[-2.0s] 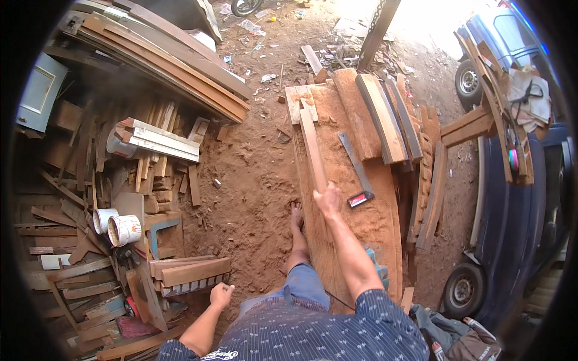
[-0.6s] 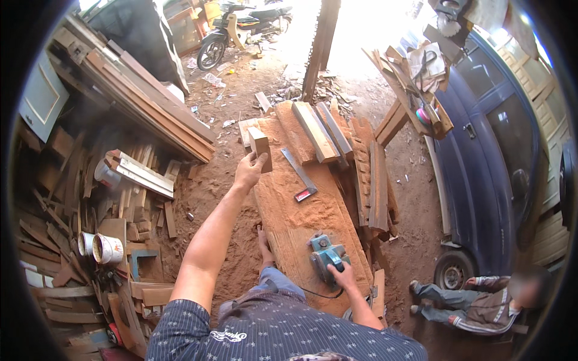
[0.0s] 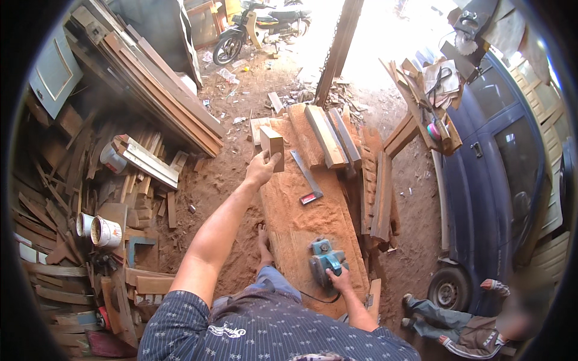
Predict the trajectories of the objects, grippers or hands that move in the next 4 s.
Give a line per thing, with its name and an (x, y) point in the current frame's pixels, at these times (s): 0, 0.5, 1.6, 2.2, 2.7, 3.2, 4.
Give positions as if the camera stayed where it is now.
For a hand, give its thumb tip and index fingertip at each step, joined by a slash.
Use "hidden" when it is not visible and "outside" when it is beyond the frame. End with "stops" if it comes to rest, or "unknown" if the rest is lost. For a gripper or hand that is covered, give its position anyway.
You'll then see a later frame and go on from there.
light wooden plank: (271, 145) (273, 174) stops
teal electric planer: (327, 262) (328, 263) (313, 264) (303, 257) (291, 247) (289, 247) (289, 274)
left hand: (279, 155)/(269, 151) (279, 227)/(282, 206) outside outside/(152, 360) (273, 240)/(273, 224) (271, 240)/(270, 221) (274, 259)/(267, 243)
right hand: (328, 270)/(331, 271) (329, 272)/(332, 271) (313, 268)/(317, 268) (314, 264)/(319, 259) (287, 264)/(293, 251) (285, 259)/(291, 248) (280, 284)/(294, 273)

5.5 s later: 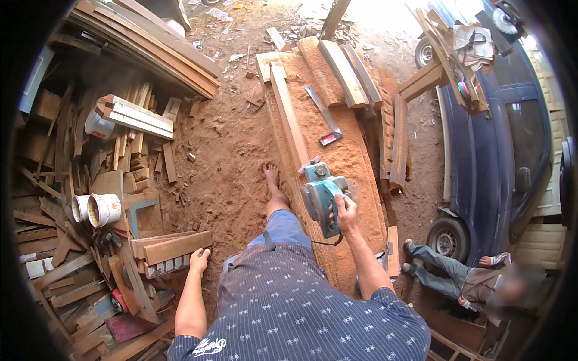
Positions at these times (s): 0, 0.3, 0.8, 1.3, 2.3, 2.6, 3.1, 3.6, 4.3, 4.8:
teal electric planer: (324, 197) (320, 188) (319, 187) (321, 195) (315, 173) (308, 158) (296, 121) (278, 76) (281, 77) (296, 123)
left hand: (209, 251)/(201, 249) (210, 242)/(204, 240) (212, 250)/(206, 250) (212, 249)/(207, 248) (215, 247)/(210, 246) (217, 248)/(211, 248) (217, 244)/(213, 244) (218, 240)/(214, 243) (215, 238)/(210, 239) (217, 244)/(212, 243)
right hand: (338, 195)/(332, 203) (328, 190)/(325, 197) (327, 188)/(323, 194) (333, 196)/(327, 201) (323, 171)/(319, 179) (319, 154)/(315, 164) (306, 110)/(304, 125) (288, 60)/(287, 75) (286, 59)/(286, 74) (302, 111)/(300, 122)

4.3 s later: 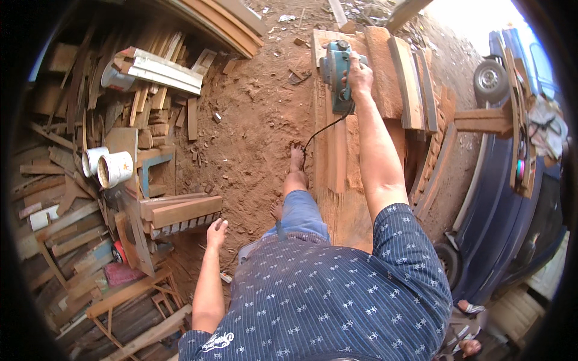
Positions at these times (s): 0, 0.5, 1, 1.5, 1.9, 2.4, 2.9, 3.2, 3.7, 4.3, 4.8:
light wooden plank: (337, 125) (337, 125) (337, 125) (337, 125) (337, 125) (339, 115) (370, 144) (358, 152) (359, 154) (358, 168) (343, 153)
teal electric planer: (340, 74) (346, 145) (342, 210) (362, 244) (370, 233) (386, 229) stops
metal try square with red-labelled handle: (375, 131) (375, 131) (375, 131) (375, 131) (375, 131) (375, 131) (375, 131) (375, 131) (369, 128) (400, 160) (389, 139)
left hand: (226, 221)/(222, 219) (228, 230)/(223, 225) outside outside (249, 271)/(251, 262) (272, 199)/(271, 190) (323, 167)/(328, 179) (307, 178)/(310, 183) (300, 177)/(300, 156) (307, 182)/(300, 150) (288, 158)/(283, 138)
right hand: (351, 53)/(347, 69) (355, 128)/(348, 137) (355, 194)/(349, 197) (386, 231)/(376, 235) (382, 224)/(392, 225) (324, 167)/(339, 162) (346, 178)/(334, 178) (356, 159)/(359, 166) (360, 148)/(384, 157) (389, 171)/(391, 176) (367, 171)/(366, 169)

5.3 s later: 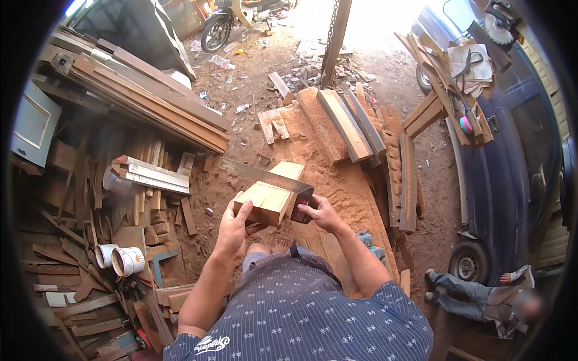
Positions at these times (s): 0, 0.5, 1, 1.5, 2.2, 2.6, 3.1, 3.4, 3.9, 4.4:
light wooden plank: (272, 190) (270, 189) (271, 187) (274, 185) (273, 187) (272, 187) (273, 184) (273, 184) (263, 197) (237, 221)
metal try square with red-labelled handle: (282, 182) (275, 181) (274, 180) (293, 166) (286, 167) (287, 167) (292, 163) (292, 163) (299, 167) (336, 178)
left hand: (248, 201)/(245, 193) (247, 198)/(244, 191) (246, 197)/(243, 191) (243, 196)/(242, 190) (243, 196)/(239, 192) (242, 196)/(239, 191) (241, 190)/(237, 188) (243, 188)/(237, 187) (236, 209)/(236, 207) (207, 248)/(197, 234)
right hand: (301, 207)/(297, 200) (295, 204)/(291, 198) (295, 202)/(291, 198) (306, 186)/(305, 182) (300, 190)/(299, 187) (302, 187)/(299, 182) (305, 181)/(304, 177) (303, 181)/(303, 181) (313, 185)/(313, 184) (343, 199)/(341, 202)

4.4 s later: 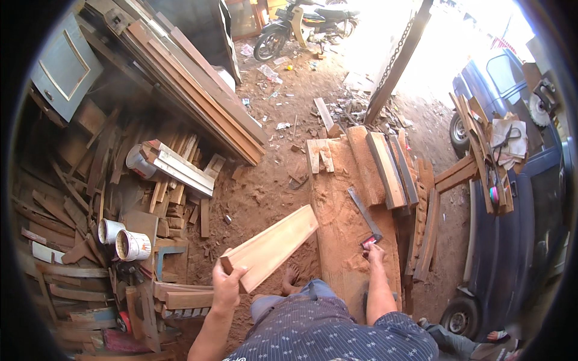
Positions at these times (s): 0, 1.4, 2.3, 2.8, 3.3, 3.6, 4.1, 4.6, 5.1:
light wooden plank: (274, 245) (218, 325) (202, 318) (209, 317) stops
metal try square with red-labelled handle: (368, 220) (364, 220) (364, 220) (364, 220) (364, 220) (364, 220) (366, 217) (368, 210) (327, 235)
left hand: (244, 268)/(233, 251) (208, 338)/(197, 329) (182, 320)/(182, 319) (201, 336)/(204, 337) (210, 320)/(211, 319) (221, 315)/(222, 315) (242, 331)/(242, 331) (239, 325)/(239, 326) (238, 336)/(239, 336)
right hand: (368, 241)/(365, 243) (323, 318)/(326, 318) (329, 337)/(332, 335) (321, 332)/(322, 331) (354, 291)/(358, 287) (351, 254)/(359, 246) (356, 247)/(363, 235) (373, 233)/(373, 229) (338, 246)/(338, 246)

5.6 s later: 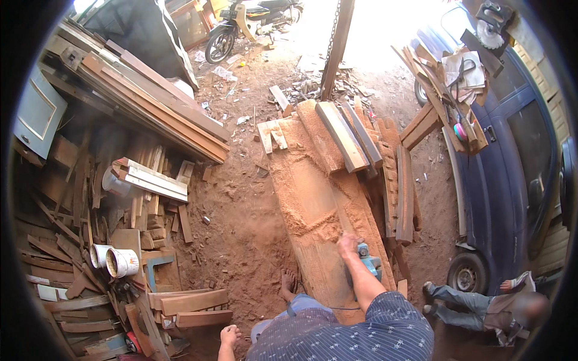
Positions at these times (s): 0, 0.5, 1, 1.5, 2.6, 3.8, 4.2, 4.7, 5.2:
metal try square with red-labelled handle: (342, 219) (296, 212) (281, 231) (303, 230) (325, 190) (364, 222) (306, 233) (331, 271) (380, 309)
left hand: (234, 327)/(235, 327) (224, 318)/(225, 317) (233, 301)/(227, 285) outside (188, 332)/(213, 313) (229, 312)/(229, 312) (224, 326)/(225, 326) (225, 345)/(227, 346) (227, 338)/(228, 338)
right hand: (340, 237)/(341, 238) (301, 228)/(303, 230) (292, 242)/(290, 241) (317, 249)/(317, 246) (333, 209)/(334, 208) (348, 242)/(349, 244) (307, 255)/(308, 253) (333, 292)/(333, 288) (371, 315)/(381, 314)

